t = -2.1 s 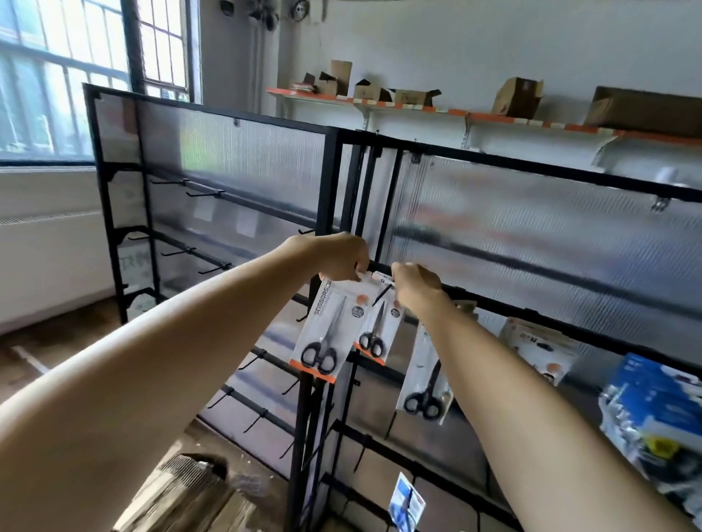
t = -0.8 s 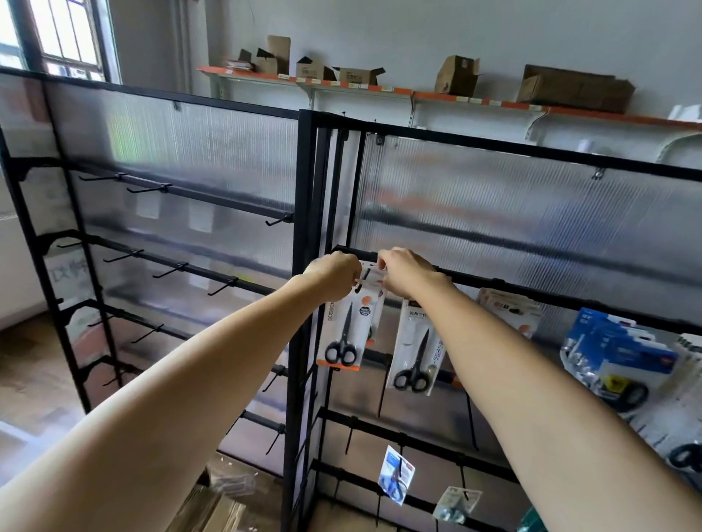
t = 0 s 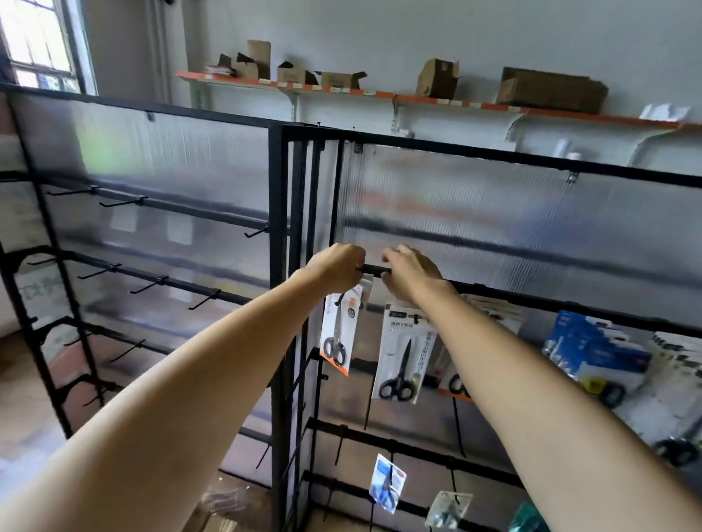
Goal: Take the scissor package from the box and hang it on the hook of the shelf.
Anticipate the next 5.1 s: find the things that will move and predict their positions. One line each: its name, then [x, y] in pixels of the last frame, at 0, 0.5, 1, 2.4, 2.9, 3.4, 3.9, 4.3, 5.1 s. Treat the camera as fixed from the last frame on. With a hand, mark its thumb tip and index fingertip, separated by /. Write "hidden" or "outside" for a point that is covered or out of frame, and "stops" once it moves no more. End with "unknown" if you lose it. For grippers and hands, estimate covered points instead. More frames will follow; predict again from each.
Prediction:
white and orange scissors package: [340, 327] [358, 332] stops
left hand: [355, 268]/[359, 268] [519, 346]/[521, 339] outside outside unknown
right hand: [393, 271]/[386, 260] [561, 357]/[557, 354] outside outside outside outside outside outside outside

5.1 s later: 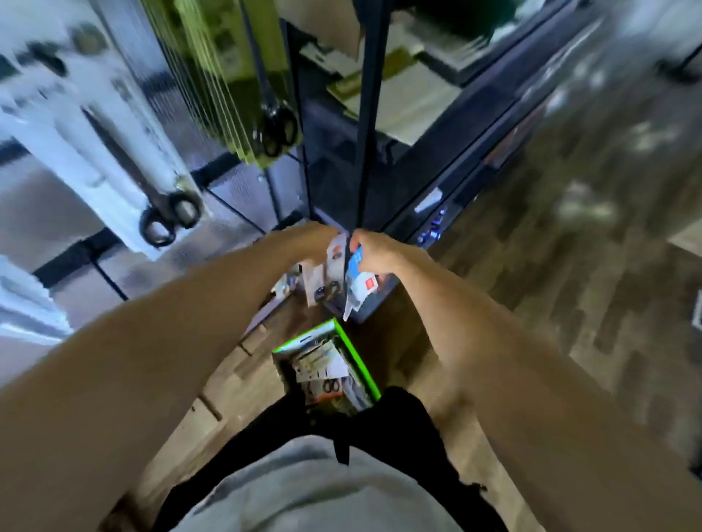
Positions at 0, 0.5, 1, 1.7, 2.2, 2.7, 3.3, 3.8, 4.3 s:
white and orange scissors package: [327, 274] [287, 247] [103, 375] outside outside outside hidden hidden hidden
blue package of black scissors: [358, 283] [328, 217] [196, 285] outside outside outside stops
left hand: [317, 252]/[329, 239] [269, 197]/[280, 170] outside unknown
right hand: [366, 267]/[354, 255] [327, 181]/[313, 183] [143, 249]/[142, 249] outside unknown

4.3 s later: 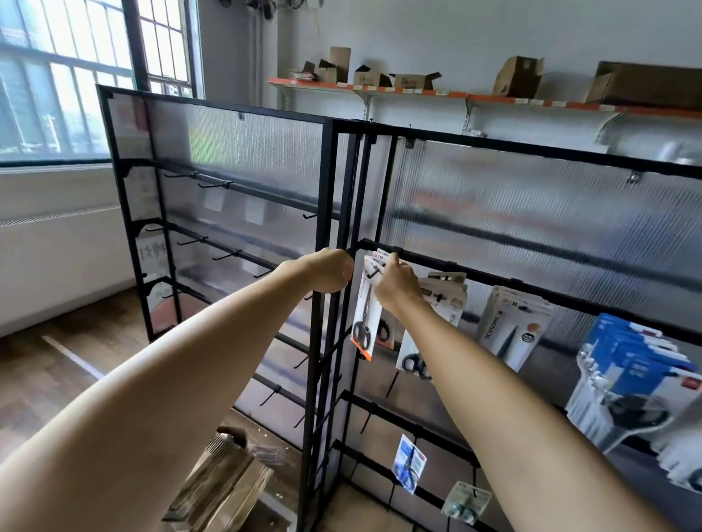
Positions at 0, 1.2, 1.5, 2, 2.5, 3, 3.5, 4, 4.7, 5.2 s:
white and orange scissors package: [367, 307] [371, 292] stops
left hand: [336, 275]/[345, 282] outside outside outside outside outside outside outside outside outside
right hand: [395, 281]/[396, 252] outside outside outside outside outside outside outside outside outside

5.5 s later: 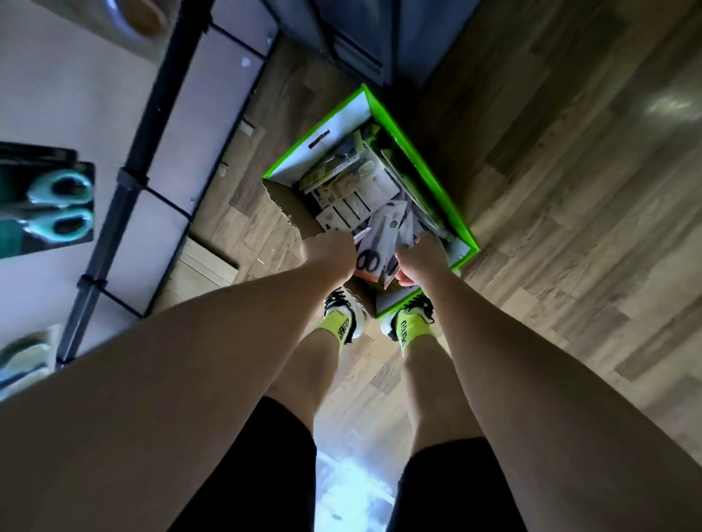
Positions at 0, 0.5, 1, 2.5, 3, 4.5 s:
blue package of red scissors: [359, 237] [278, 279] hidden hidden hidden hidden
white and orange scissors package: [398, 252] [374, 257] [382, 284] stops
left hand: [339, 244]/[345, 242] [179, 189]/[193, 177] unknown
right hand: [399, 249]/[407, 247] [383, 239]/[412, 238] unknown

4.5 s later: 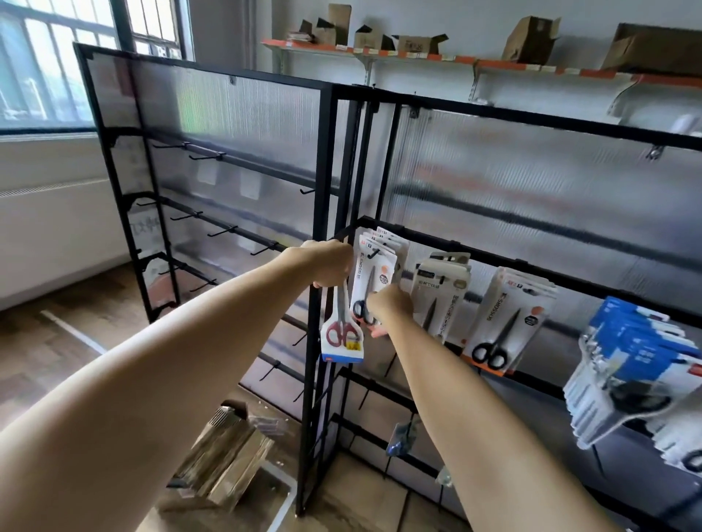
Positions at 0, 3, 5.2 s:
white and orange scissors package: [373, 285] [448, 327] [448, 327]
blue package of red scissors: [341, 327] outside [631, 468]
left hand: [329, 270]/[336, 275] outside outside
right hand: [377, 302]/[379, 307] outside outside

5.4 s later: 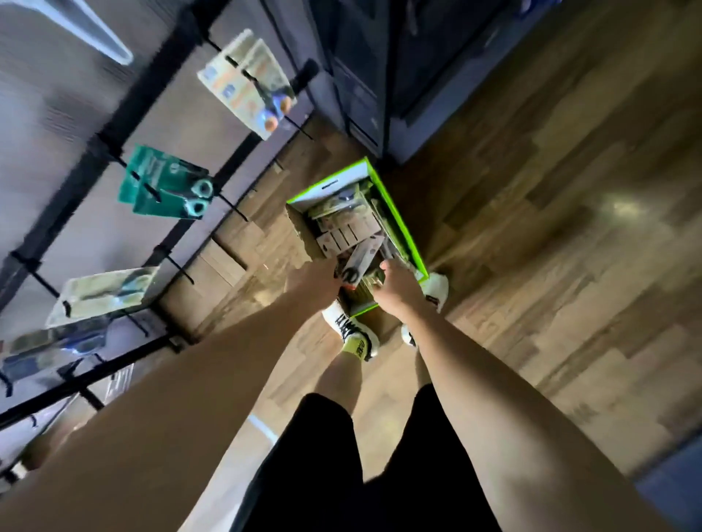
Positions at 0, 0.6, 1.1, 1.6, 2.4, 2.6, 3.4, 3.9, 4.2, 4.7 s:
white and orange scissors package: [361, 260] [361, 260] [363, 258] [354, 257] [246, 241] [177, 233] outside outside outside outside
pale green scissors package: hidden hidden [377, 276] [376, 264] [309, 205] [281, 177] [45, 433] outside outside hidden
left hand: [339, 275]/[334, 267] [354, 278]/[350, 273] [352, 286]/[350, 273] [339, 278]/[340, 268] [194, 255]/[192, 183] [92, 266]/[57, 160] unknown
right hand: [369, 283]/[382, 267] [373, 282]/[379, 269] [372, 285]/[383, 268] [387, 273]/[384, 262] [326, 177]/[289, 118] [270, 112]/[255, 59] outside outside outside unknown

